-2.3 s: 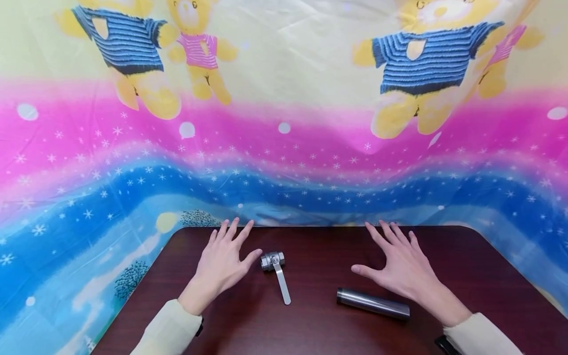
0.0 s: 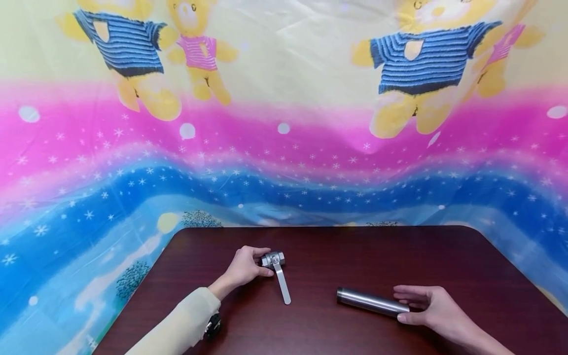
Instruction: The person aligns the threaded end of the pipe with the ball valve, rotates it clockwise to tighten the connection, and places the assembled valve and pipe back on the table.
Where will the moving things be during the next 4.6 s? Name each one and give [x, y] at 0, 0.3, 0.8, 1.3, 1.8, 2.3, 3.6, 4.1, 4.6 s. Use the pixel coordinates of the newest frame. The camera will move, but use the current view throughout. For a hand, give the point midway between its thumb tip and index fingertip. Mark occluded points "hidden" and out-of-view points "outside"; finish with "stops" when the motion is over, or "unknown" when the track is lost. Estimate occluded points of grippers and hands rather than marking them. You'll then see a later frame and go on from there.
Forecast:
threaded steel pipe: [373, 303] [373, 303] [374, 301] [374, 302] [373, 302] [373, 299] [369, 272] [367, 261] [356, 258]
right hand: [401, 303] [401, 306] [399, 304] [394, 306] [393, 307] [393, 302] [392, 271] [390, 262] [378, 258]

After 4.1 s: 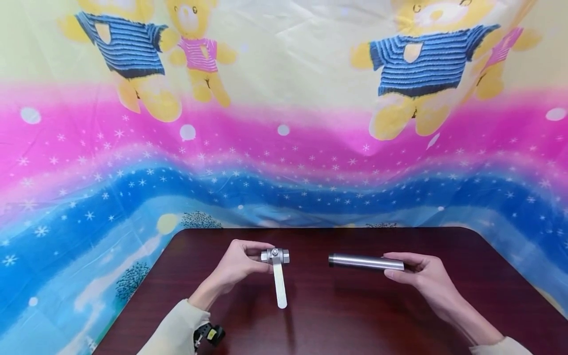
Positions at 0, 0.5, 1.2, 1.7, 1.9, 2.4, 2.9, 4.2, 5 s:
threaded steel pipe: [367, 262] [355, 259] [339, 259] [334, 260] [333, 260] [332, 261] [332, 263] [331, 265] [327, 262]
right hand: [389, 264] [377, 260] [362, 260] [356, 261] [356, 261] [354, 261] [355, 264] [353, 264] [350, 264]

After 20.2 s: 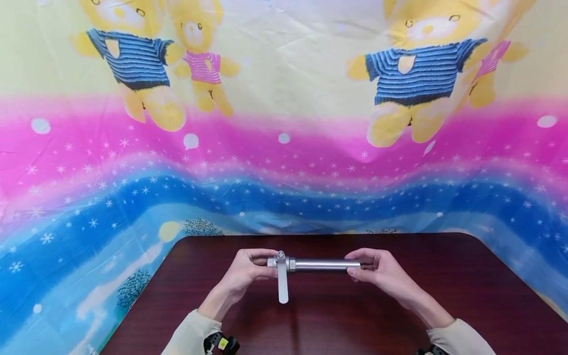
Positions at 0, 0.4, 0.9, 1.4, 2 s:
metal ball valve with lever handle: [281, 266] [282, 271] [283, 279] [284, 284] [283, 286]
threaded steel pipe: [328, 265] [326, 271] [324, 280] stops
left hand: [283, 265] [284, 268] [285, 280] [285, 286] [285, 288]
right hand: [350, 267] [351, 275] [349, 285] stops

